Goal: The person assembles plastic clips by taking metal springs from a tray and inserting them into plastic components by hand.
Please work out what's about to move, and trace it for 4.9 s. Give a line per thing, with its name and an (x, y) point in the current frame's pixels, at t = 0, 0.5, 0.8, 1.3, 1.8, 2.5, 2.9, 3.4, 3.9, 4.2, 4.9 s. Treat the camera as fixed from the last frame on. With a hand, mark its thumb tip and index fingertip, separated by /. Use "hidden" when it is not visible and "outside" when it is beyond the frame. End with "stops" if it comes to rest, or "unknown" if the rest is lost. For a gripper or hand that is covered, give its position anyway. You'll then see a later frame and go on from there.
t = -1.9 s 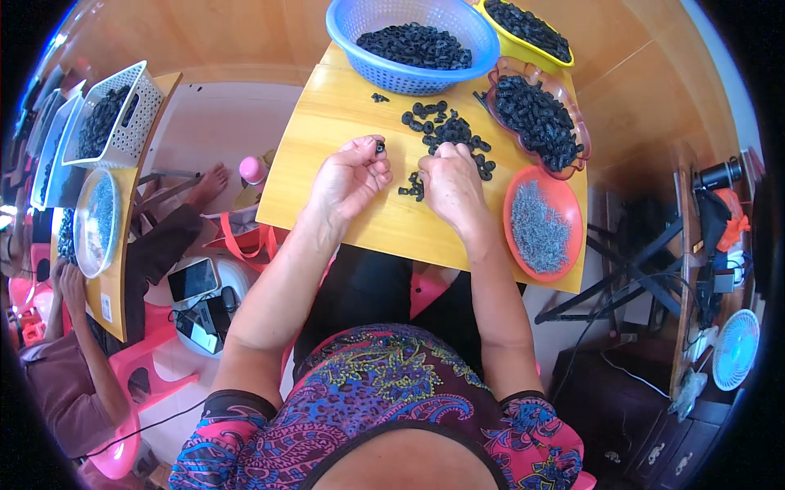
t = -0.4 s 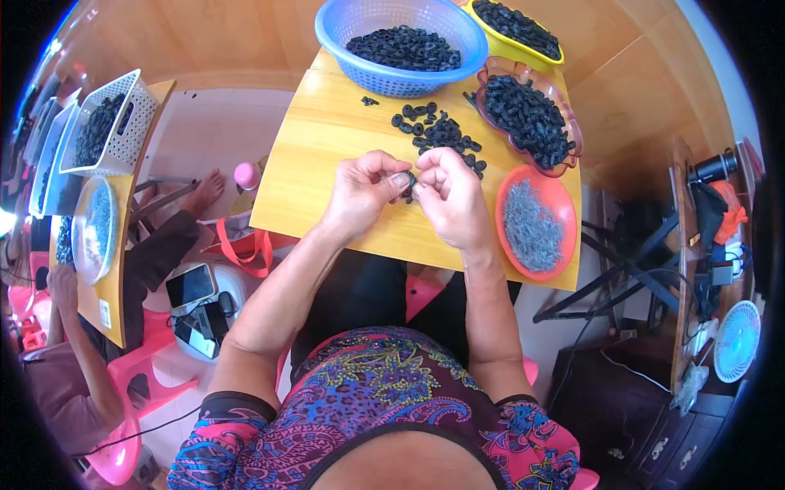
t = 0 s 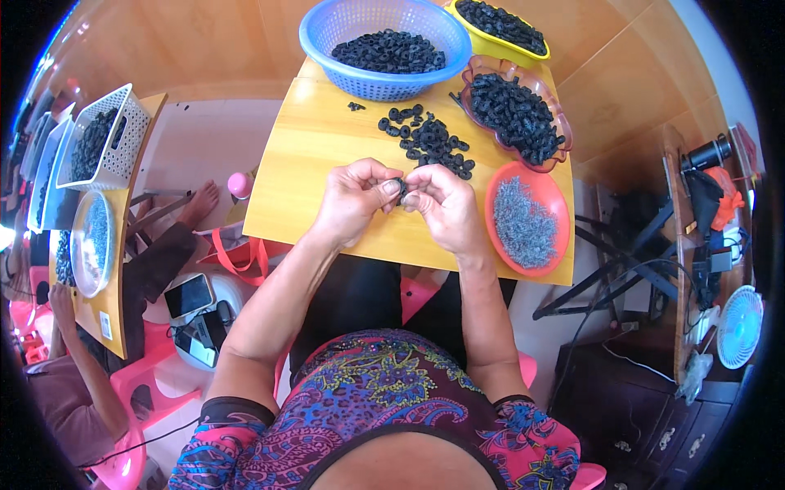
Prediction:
black plastic clip body: (400, 186) (474, 163) hidden hidden hidden hidden hidden hidden hidden hidden hidden
black plastic clip insert: (405, 189) (478, 162) hidden hidden hidden hidden hidden hidden hidden hidden hidden
black plastic clip body: hidden hidden hidden hidden hidden hidden (401, 169) (402, 176) (398, 175) (386, 167) (376, 159)
small metal spring: hidden hidden hidden hidden hidden hidden (454, 189) (408, 182) (401, 178) (388, 169) hidden
left hand: (398, 186)/(399, 182) (395, 180)/(395, 167) (369, 165)/(365, 153) (370, 172)/(368, 161) (397, 192)/(403, 176) (406, 199)/(416, 190) (395, 170)/(401, 162) (400, 176)/(399, 173) (391, 177)/(394, 177) (378, 166)/(379, 169) (362, 155)/(372, 150)
right hand: (406, 197)/(410, 185) (486, 172)/(484, 163) (553, 147)/(558, 138) (509, 221)/(507, 210) (532, 207)/(535, 203) (523, 201)/(523, 195) (460, 192)/(458, 184) (414, 187)/(420, 182) (438, 167)/(441, 165) (424, 159)/(424, 155) (404, 180)/(399, 181)

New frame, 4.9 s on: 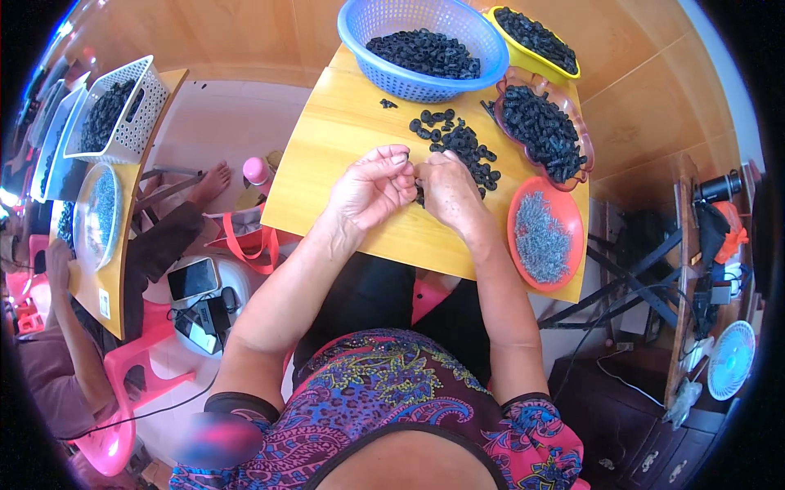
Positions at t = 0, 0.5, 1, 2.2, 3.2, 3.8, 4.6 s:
black plastic clip body: (408, 160) (406, 151) (418, 169) (437, 190) (440, 196) hidden hidden
black plastic clip insert: hidden (430, 172) (440, 184) (444, 192) (444, 196) hidden hidden
left hand: (394, 155)/(404, 151) (399, 154)/(408, 143) (410, 166)/(420, 158) (431, 189)/(435, 182) (439, 197)/(440, 192) (405, 170)/(399, 155) (425, 199)/(425, 190)
right hand: (430, 184)/(425, 184) (433, 181)/(436, 174) (444, 187)/(442, 176) (450, 197)/(450, 193) (444, 203)/(444, 195) (578, 168)/(579, 163) (565, 237)/(566, 227)

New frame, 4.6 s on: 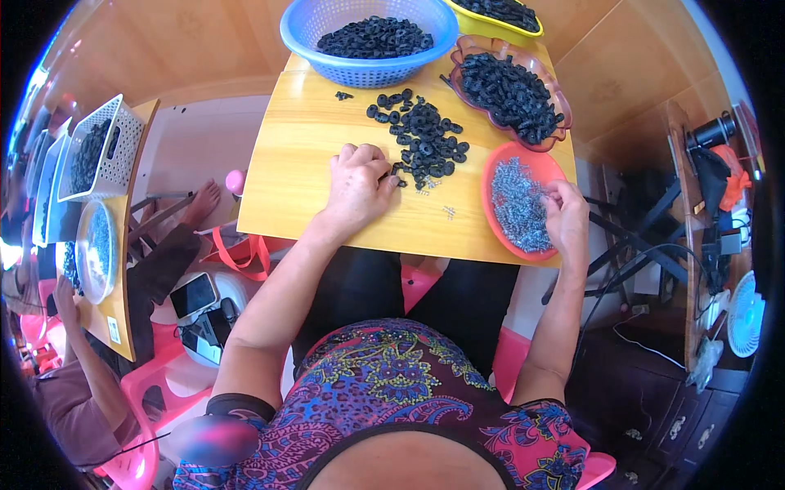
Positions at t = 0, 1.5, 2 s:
left hand: (393, 182)/(391, 174) (369, 171)/(384, 159) (380, 179)/(385, 166)
right hand: (550, 201)/(549, 190) (402, 190)/(399, 180) (401, 188)/(396, 177)

